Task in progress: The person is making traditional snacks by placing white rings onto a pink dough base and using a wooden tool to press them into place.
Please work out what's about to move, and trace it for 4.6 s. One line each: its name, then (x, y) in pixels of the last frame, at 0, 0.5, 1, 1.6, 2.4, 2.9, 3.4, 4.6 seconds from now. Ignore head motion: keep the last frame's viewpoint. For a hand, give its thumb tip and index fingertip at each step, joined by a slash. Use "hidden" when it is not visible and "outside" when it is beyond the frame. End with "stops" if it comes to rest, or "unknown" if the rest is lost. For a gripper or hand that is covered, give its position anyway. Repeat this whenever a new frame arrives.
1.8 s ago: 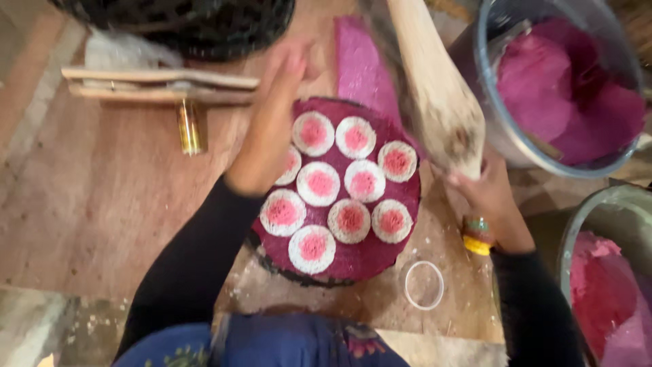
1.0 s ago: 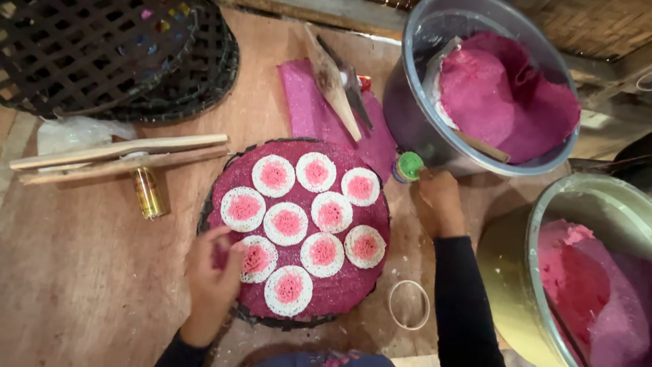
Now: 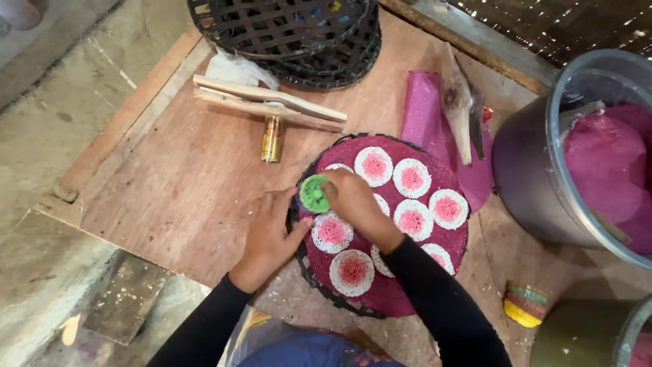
woven tray of pink and white snacks: (381, 224) (381, 224) (381, 224) (381, 224) (381, 224) (381, 224) (381, 224) (447, 224)
blue plastic cup: (309, 201) (315, 198) (315, 198) (315, 198) (315, 198) (315, 198) (315, 198) (348, 168)
red plastic cup: hidden hidden (418, 145) (418, 145) (418, 145) (418, 145) (418, 145) (476, 88)
bright green plastic cup: (316, 193) (410, 141) (485, 233) (479, 240) (479, 240) (479, 240) (479, 240) (576, 235)
orange plastic cup: (528, 293) (528, 293) (528, 293) (528, 293) (532, 296) (428, 297) (383, 295) (472, 331)
left hand: (308, 220)/(294, 187) (337, 224)/(321, 190) (346, 247)/(348, 236) (396, 307)/(399, 295) (306, 246)/(306, 241) (300, 228)/(294, 210) (295, 238)/(293, 219) (262, 243)/(311, 248)
right hand: (322, 183)/(320, 175) (419, 137)/(420, 135) (491, 225)/(490, 227) (548, 292)/(560, 301) (552, 297)/(554, 299) (452, 296)/(451, 288) (480, 275)/(473, 268) (579, 266)/(558, 240)

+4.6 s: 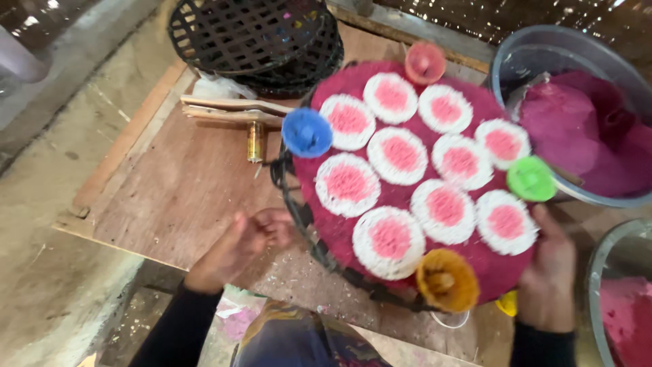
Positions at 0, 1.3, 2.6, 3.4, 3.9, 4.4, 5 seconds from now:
woven tray of pink and white snacks: (407, 178) (288, 181) (146, 176) stops
blue plastic cup: (307, 133) (150, 186) (48, 179) stops
red plastic cup: (424, 63) (268, 41) (139, 94) stops
bright green plastic cup: (531, 179) (403, 136) (229, 152) stops
orange plastic cup: (447, 280) (354, 278) (158, 239) stops
empty black woven tray: (248, 29) (248, 29) (248, 29) outside (459, 199) (563, 210) (544, 189)
black cord: hidden (61, 215) (320, 154) (320, 154) (320, 154) (355, 202) (358, 203)
left hand: (237, 209)/(286, 216) outside outside (265, 193)/(254, 168) (302, 163)/(300, 148) (350, 192)/(355, 183) (352, 189)/(352, 179)
right hand: (537, 206)/(517, 187) (417, 160)/(400, 151) (249, 166)/(242, 166) (312, 4)/outside (566, 247)/(574, 227) (648, 320)/outside (640, 292)/(642, 283)

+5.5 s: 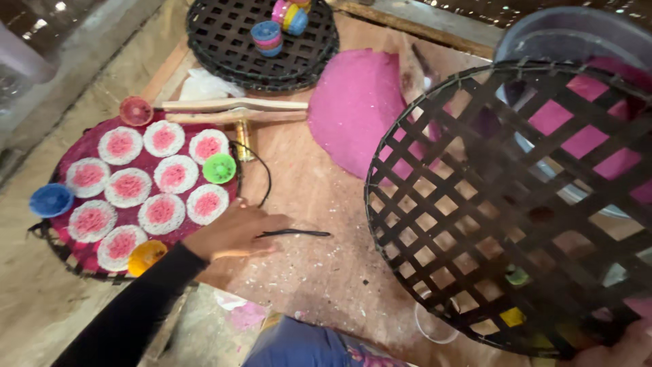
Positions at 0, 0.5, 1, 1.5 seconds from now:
empty black woven tray: (525, 209) (461, 194) (522, 227) (548, 306)
black cord: (290, 232) (284, 241) (281, 261) (281, 261)
round pink mesh cloth: (362, 112) (362, 112) (362, 112) (383, 102)
left hand: (272, 250)/(288, 223) (260, 257)/(270, 250) (336, 178)/(341, 152) (384, 146)/(379, 140)
right hand: (638, 317)/(622, 305) (593, 278)/(589, 254) (647, 327)/outside outside

